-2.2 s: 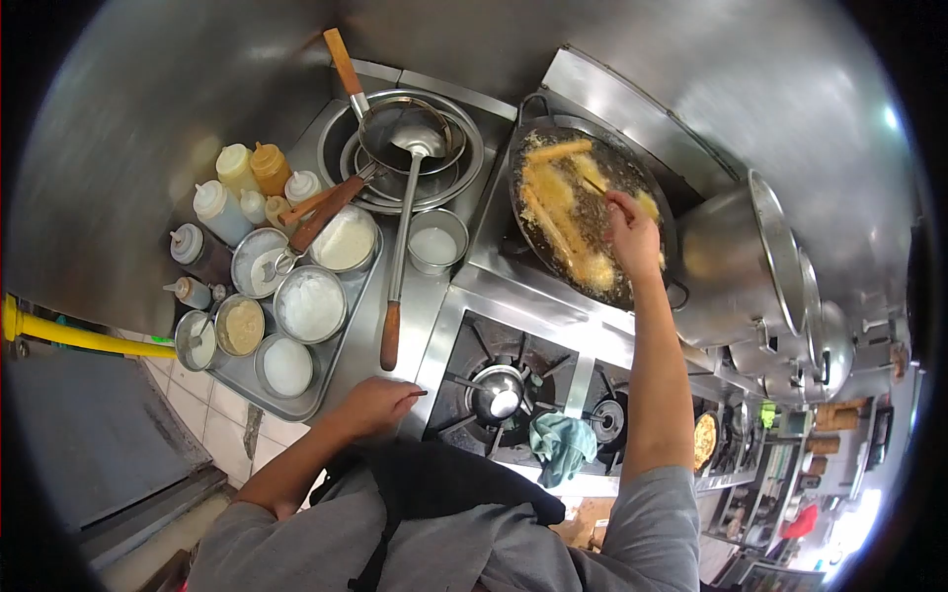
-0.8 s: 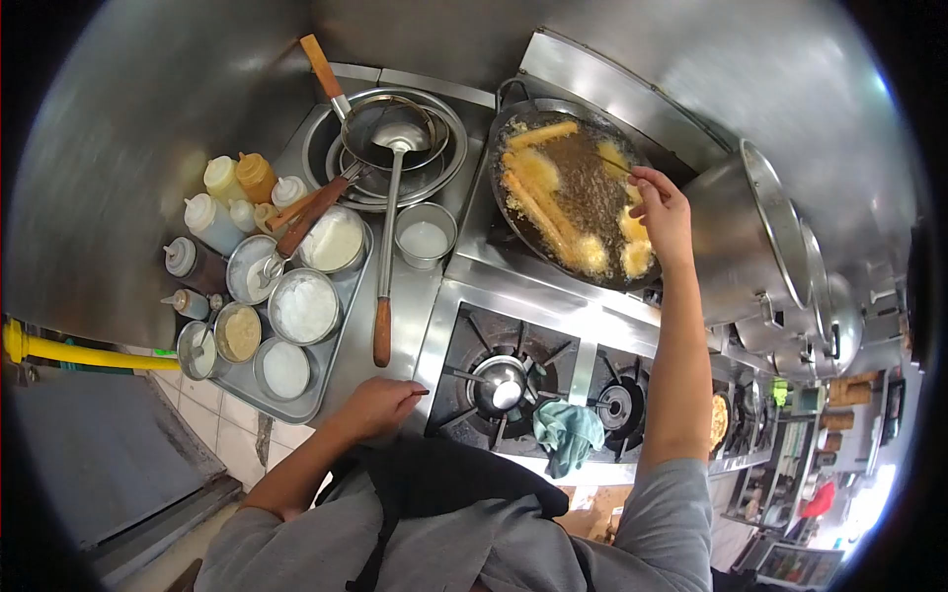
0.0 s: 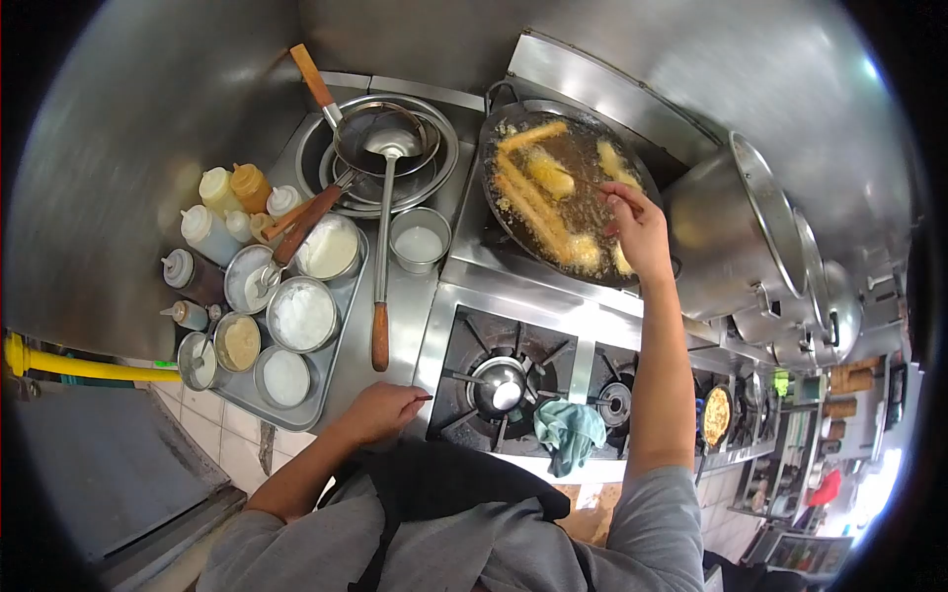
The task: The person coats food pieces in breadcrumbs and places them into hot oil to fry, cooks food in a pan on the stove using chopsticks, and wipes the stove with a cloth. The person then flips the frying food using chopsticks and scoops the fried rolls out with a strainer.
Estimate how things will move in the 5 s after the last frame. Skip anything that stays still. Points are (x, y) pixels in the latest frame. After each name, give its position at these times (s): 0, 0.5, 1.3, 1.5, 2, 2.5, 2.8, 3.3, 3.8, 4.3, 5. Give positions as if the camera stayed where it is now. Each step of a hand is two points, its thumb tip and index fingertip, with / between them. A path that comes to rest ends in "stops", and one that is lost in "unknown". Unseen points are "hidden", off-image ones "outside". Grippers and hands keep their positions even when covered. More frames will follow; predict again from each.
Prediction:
brown wooden chopstick: (592, 184) (594, 200) (624, 168) (664, 181) (635, 204) (654, 212) (632, 221) (649, 210) (670, 209) (640, 199) (645, 264)
right hand: (612, 195)/(603, 186) (603, 211)/(598, 200) (636, 177)/(634, 169) (679, 187)/(677, 180) (644, 214)/(644, 205) (661, 229)/(662, 219) (638, 231)/(639, 220) (659, 225)/(659, 213) (680, 221)/(679, 211) (649, 209)/(647, 199) (665, 281)/(662, 267)

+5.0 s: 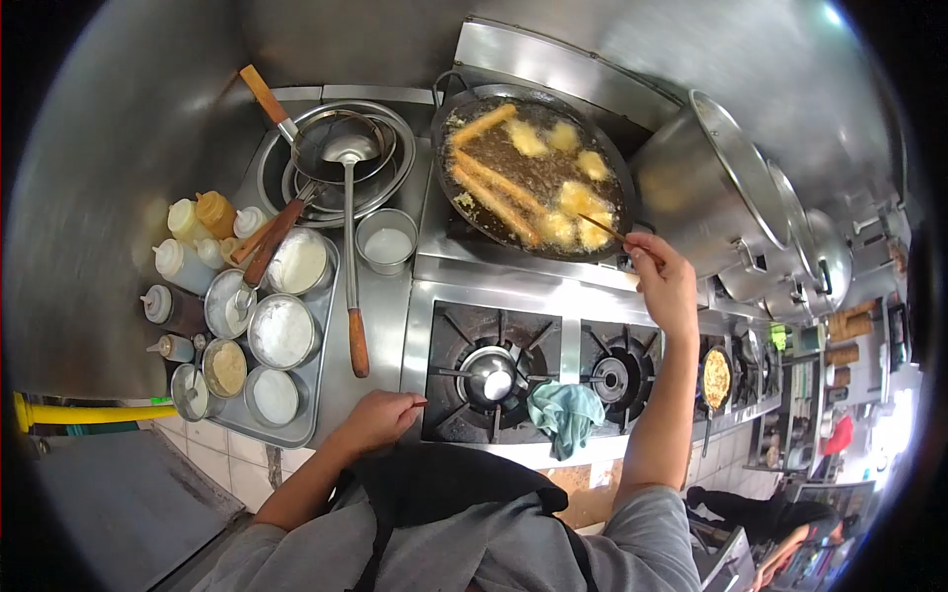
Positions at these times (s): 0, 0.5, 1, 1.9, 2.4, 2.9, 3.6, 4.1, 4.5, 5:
brown wooden chopstick: (613, 234) (603, 239) (609, 207) (602, 270) (594, 235) (625, 239) (640, 242) (635, 232) (565, 212) (547, 223)
right hand: (637, 248)/(632, 234) (619, 248)/(615, 238) (616, 218)/(616, 206) (623, 283)/(619, 267) (612, 253)/(610, 240) (645, 257)/(644, 244) (655, 267)/(655, 252) (647, 250)/(647, 237) (581, 225)/(577, 212) (564, 237)/(558, 224)

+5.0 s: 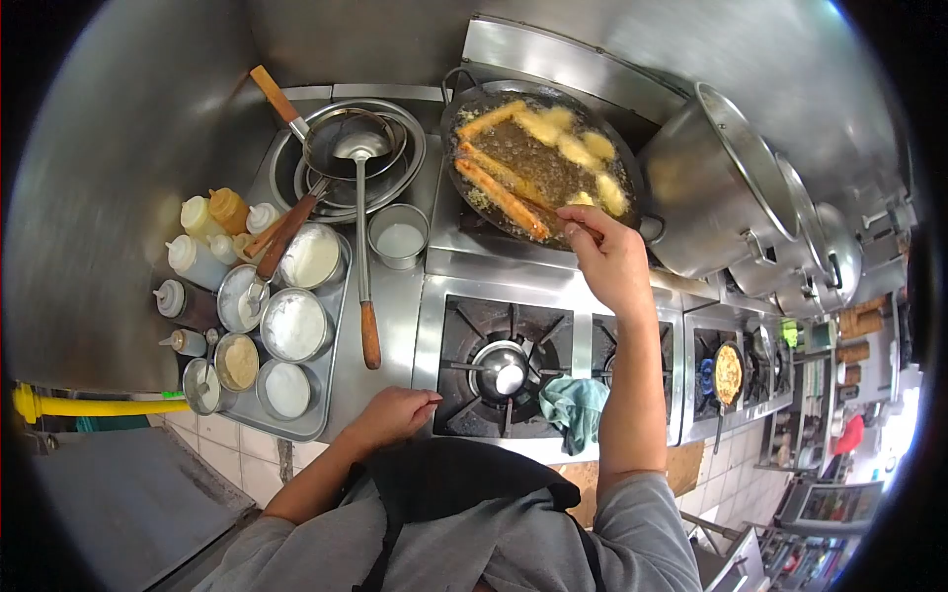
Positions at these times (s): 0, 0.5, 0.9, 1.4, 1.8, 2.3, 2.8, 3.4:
brown wooden chopstick: (555, 213) (554, 218) (574, 260) (531, 415) (454, 375) (332, 394) (325, 404) (334, 400)
brown wooden chopstick: (432, 401) (434, 402) (444, 412) (519, 424) (448, 377) (333, 398) (322, 415) (330, 404)
left hand: (432, 405)/(437, 397) (432, 405)/(436, 398) (439, 421)/(443, 413) (507, 446)/(533, 423) (457, 419)/(461, 410) (344, 449)/(344, 446) (308, 436)/(315, 425) (312, 437)/(313, 430)
right hand: (573, 227)/(566, 214) (572, 234)/(566, 217) (583, 291)/(581, 269) (541, 450)/(538, 436) (562, 502)/(568, 486) (543, 548)/(545, 543) (533, 547)/(536, 543) (497, 548)/(504, 544)

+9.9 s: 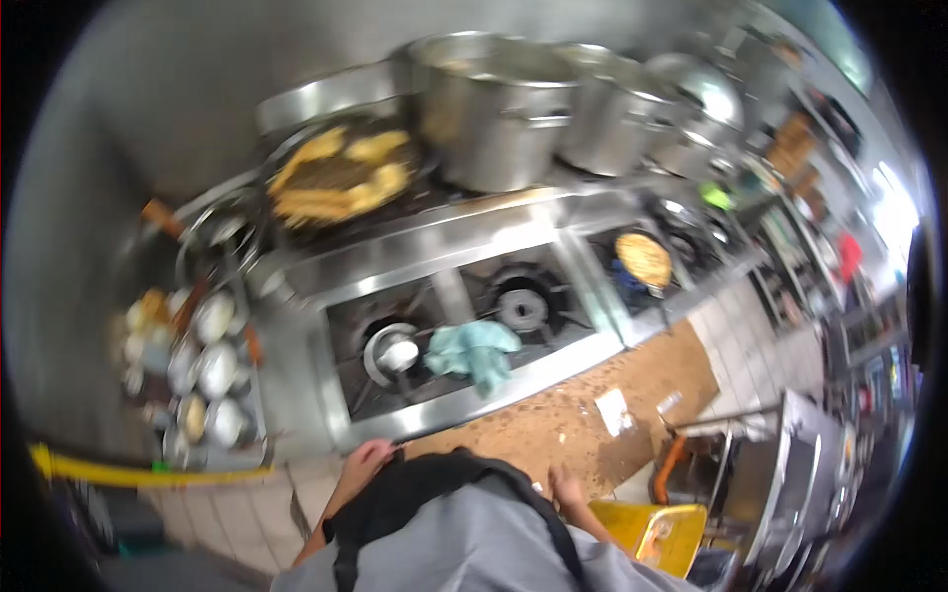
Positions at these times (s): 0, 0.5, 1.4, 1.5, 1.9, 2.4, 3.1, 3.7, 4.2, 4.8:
steel ladle with wooden handle: (241, 293) (241, 293) (241, 293) (241, 293) (241, 293) (241, 293) (246, 258) (202, 290) stops
mesh strainer with dark wooden handle: (207, 274) (207, 274) (207, 274) (207, 274) (207, 274) (207, 274) (205, 268) (207, 200) (355, 181) (338, 210)
left hand: (385, 445)/(391, 443) (386, 476)/(379, 473) (378, 500)/(372, 498) (378, 496)/(372, 493) (355, 458)/(352, 452) (212, 397)/(205, 386) (195, 307)/(201, 311) (219, 334)/(216, 317) (251, 417)/(254, 405) (254, 422)/(256, 409)
right hand: (545, 467)/(543, 469) (531, 519)/(515, 515) (545, 490)/(539, 495) (546, 471)/(542, 478) (441, 339)/(442, 341) (245, 338)/(254, 334) (240, 308)/(244, 308) (200, 292)/(206, 287) (381, 264)/(386, 261) (353, 262)/(358, 262)

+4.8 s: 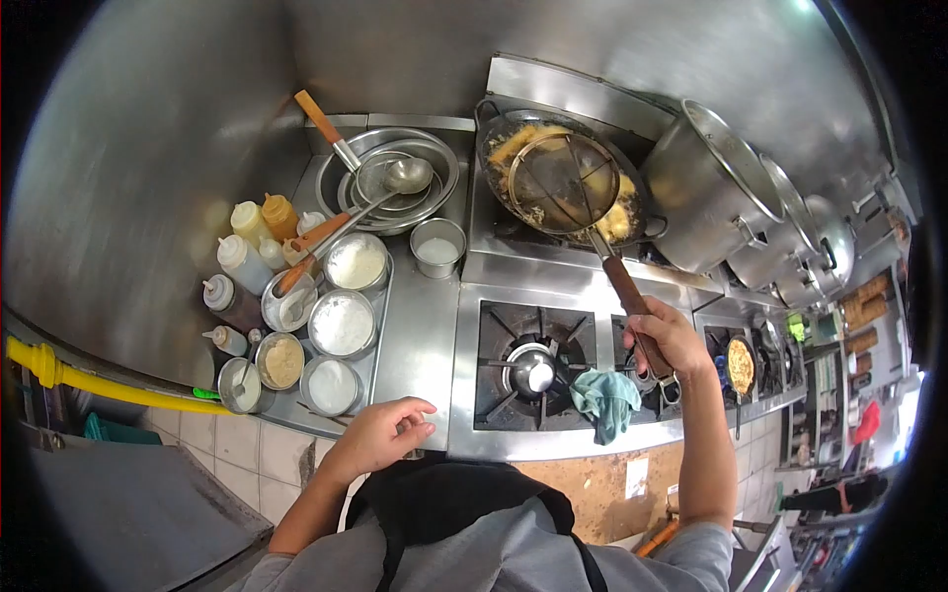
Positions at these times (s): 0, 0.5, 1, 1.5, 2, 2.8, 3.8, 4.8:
mesh strainer with dark wooden handle: (595, 237) (641, 189) (619, 214) (645, 217) (713, 559) outside (607, 207) (579, 169)
left hand: (429, 427)/(431, 411) (427, 425)/(429, 409) (429, 422)/(430, 407) (496, 457)/(500, 441) (538, 515)/(538, 506) (535, 543)/(531, 534) (441, 390)/(440, 372) (436, 344)/(437, 329)
right hand: (635, 315)/(627, 312) (659, 256)/(656, 257) (651, 271)/(645, 274) (677, 307)/(668, 308) outside outside (641, 273)/(641, 272) (598, 230)/(602, 225)

